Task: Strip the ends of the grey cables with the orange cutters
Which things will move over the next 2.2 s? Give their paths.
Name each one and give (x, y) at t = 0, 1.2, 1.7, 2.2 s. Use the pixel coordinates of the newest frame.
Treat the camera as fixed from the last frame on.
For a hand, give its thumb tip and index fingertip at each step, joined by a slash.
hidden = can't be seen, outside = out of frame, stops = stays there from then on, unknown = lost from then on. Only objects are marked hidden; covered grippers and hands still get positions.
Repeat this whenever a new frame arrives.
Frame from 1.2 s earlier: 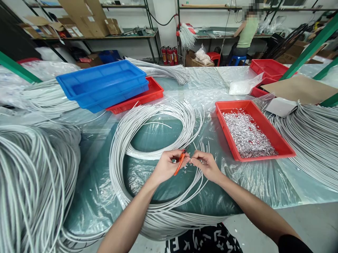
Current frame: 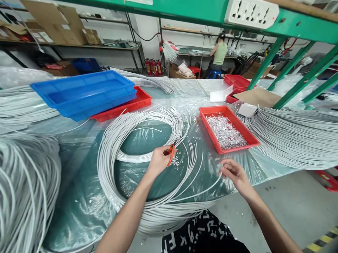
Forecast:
grey cable: (189, 186) (189, 186) (188, 193) (182, 183)
right hand: (222, 168)/(220, 165) (200, 156)/(204, 158) (188, 158)/(190, 159) (175, 150)/(177, 154)

